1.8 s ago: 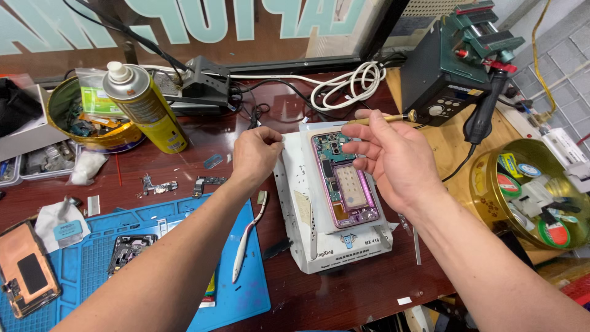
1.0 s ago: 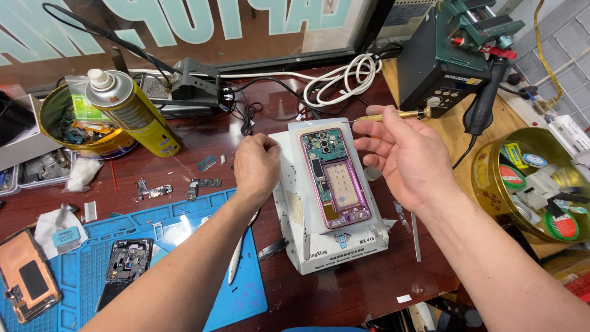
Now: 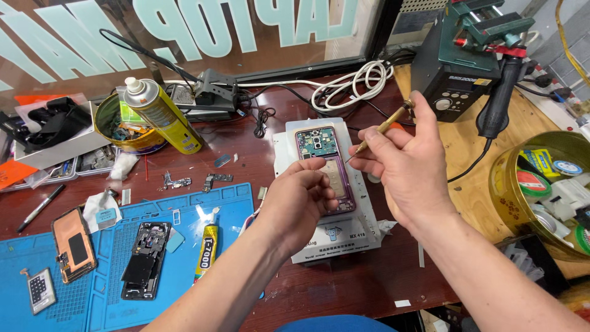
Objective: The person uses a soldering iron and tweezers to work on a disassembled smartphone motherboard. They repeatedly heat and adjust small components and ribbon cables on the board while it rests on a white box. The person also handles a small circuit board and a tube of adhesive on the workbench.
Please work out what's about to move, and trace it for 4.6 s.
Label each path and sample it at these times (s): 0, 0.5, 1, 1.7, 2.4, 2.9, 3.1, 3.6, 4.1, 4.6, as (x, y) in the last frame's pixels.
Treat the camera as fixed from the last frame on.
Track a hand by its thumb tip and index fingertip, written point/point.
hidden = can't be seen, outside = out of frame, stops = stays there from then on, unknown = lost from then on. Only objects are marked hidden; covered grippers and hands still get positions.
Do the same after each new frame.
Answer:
brass precision screwdriver: (383, 126) (387, 134) (385, 134) (375, 128) (376, 119) (367, 120) (364, 121) (347, 120) (353, 128) hidden
left hand: (320, 171)/(323, 161) (338, 170)/(340, 164) (337, 170)/(338, 163) (339, 172)/(335, 162) (309, 180)/(318, 143) (313, 192)/(322, 157) (316, 189)/(321, 157) (316, 191)/(321, 158) (315, 190)/(325, 153) (314, 188)/(324, 154)
right hand: (374, 132)/(412, 95) (374, 143)/(416, 98) (371, 141)/(412, 100) (362, 142)/(389, 87) (365, 128)/(405, 85) (358, 133)/(389, 88) (355, 133)/(385, 88) (338, 133)/(351, 95) (348, 126)/(341, 111) (341, 131)/(342, 113)

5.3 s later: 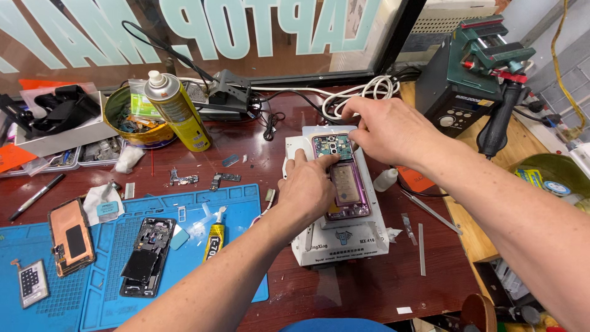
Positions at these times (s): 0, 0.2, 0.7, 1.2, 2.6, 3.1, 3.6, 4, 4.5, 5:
brass precision screwdriver: hidden hidden (401, 201) (384, 213) hidden hidden hidden hidden (415, 202) (415, 202)
left hand: (328, 186)/(336, 158) (327, 186)/(336, 158) (332, 178)/(331, 157) (311, 184)/(316, 160) (310, 182)/(316, 181) (322, 193)/(311, 175) (321, 203)/(315, 185) (288, 212)/(284, 228) (195, 201)/(190, 200) (184, 185)/(189, 176)
right hand: (352, 136)/(349, 120) (352, 133)/(345, 118) (404, 202)/(409, 200) (388, 198)/(391, 193) (336, 173)/(335, 167) (361, 191)/(361, 174) (362, 185)/(360, 171) (367, 160)/(361, 160) (308, 187)/(294, 180) (280, 202)/(273, 194)

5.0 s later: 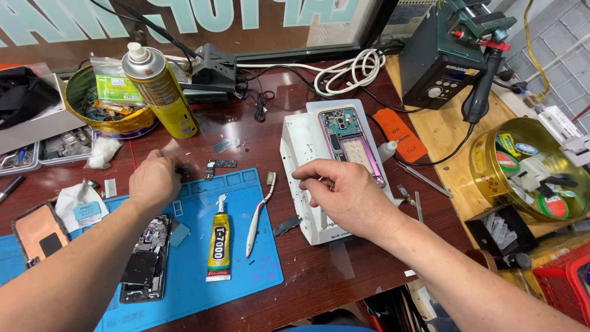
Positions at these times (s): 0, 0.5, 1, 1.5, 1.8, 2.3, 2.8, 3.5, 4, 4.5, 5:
small charging-port circuit board: (183, 171) (185, 170) (365, 174) (363, 182) (364, 182) (365, 180) (245, 180) (370, 184) stops
left hand: (177, 178)/(180, 168) (189, 167)/(180, 160) (366, 183)/(356, 175) (335, 190)/(322, 174) (338, 188)/(324, 174) (346, 171)/(340, 170) (234, 176)/(232, 176) (344, 181)/(336, 181) (350, 182)/(342, 185) (349, 178)/(342, 180) (348, 176)/(344, 182)
right hand: (307, 185)/(295, 177) (310, 189)/(298, 179) (366, 175)/(355, 162) (374, 172)/(368, 165) (375, 176)/(371, 169) (371, 174)/(364, 170) (410, 138)/(405, 142) (376, 193)/(371, 170) (381, 191)/(375, 178) (381, 189)/(375, 175) (379, 186)/(376, 175)

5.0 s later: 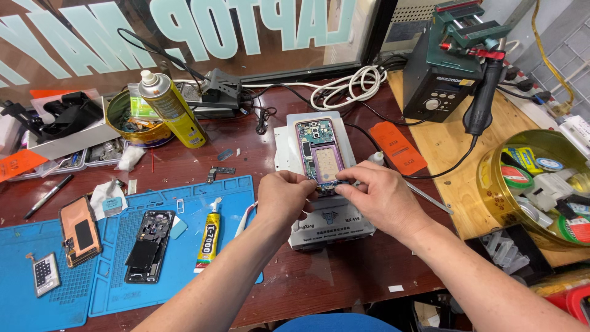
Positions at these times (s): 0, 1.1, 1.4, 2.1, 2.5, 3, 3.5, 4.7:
left hand: (314, 182)/(312, 187) (312, 185)/(306, 183) (311, 186)/(309, 175) (317, 185)/(315, 174) (318, 188)/(317, 176) (327, 190)/(325, 177) (325, 198)/(325, 183) (324, 196)/(322, 183)

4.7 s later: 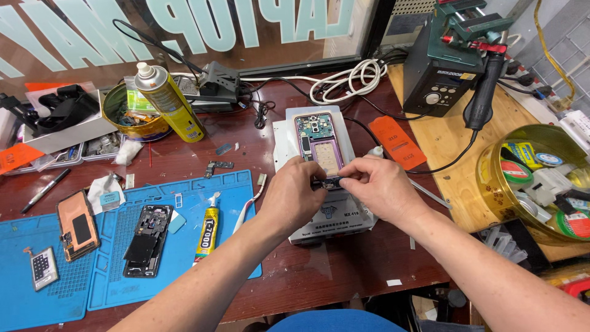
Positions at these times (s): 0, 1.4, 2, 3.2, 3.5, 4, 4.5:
small charging-port circuit board: (329, 183) (332, 183) (332, 183) (314, 188) (317, 190) (316, 192) (322, 186)
left hand: (322, 192)/(321, 179) (321, 195)/(329, 185) (323, 195)/(326, 184) (305, 191)/(305, 189) (302, 188)/(303, 188) (306, 173)/(307, 169) (303, 176)/(305, 174)
right hand: (342, 184)/(341, 177) (343, 191)/(338, 180) (335, 184)/(343, 181) (320, 190)/(331, 183) (316, 185)/(325, 180) (316, 182)/(326, 179) (331, 172)/(336, 171)

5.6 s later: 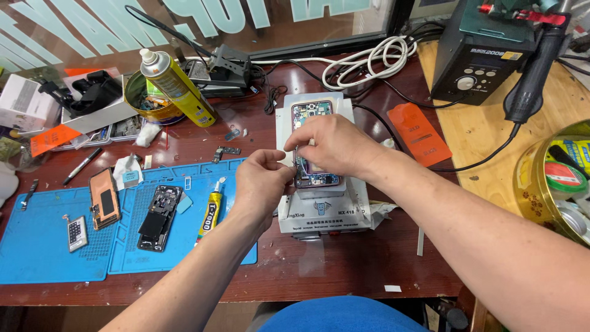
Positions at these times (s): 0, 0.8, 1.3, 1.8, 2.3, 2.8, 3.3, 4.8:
right hand: (301, 153)/(288, 147) (303, 160)/(292, 160) (305, 160)/(295, 152) (305, 158)/(300, 148) (301, 166)/(304, 158) (297, 169)/(298, 163) (303, 161)/(306, 159) (312, 164)/(316, 163)

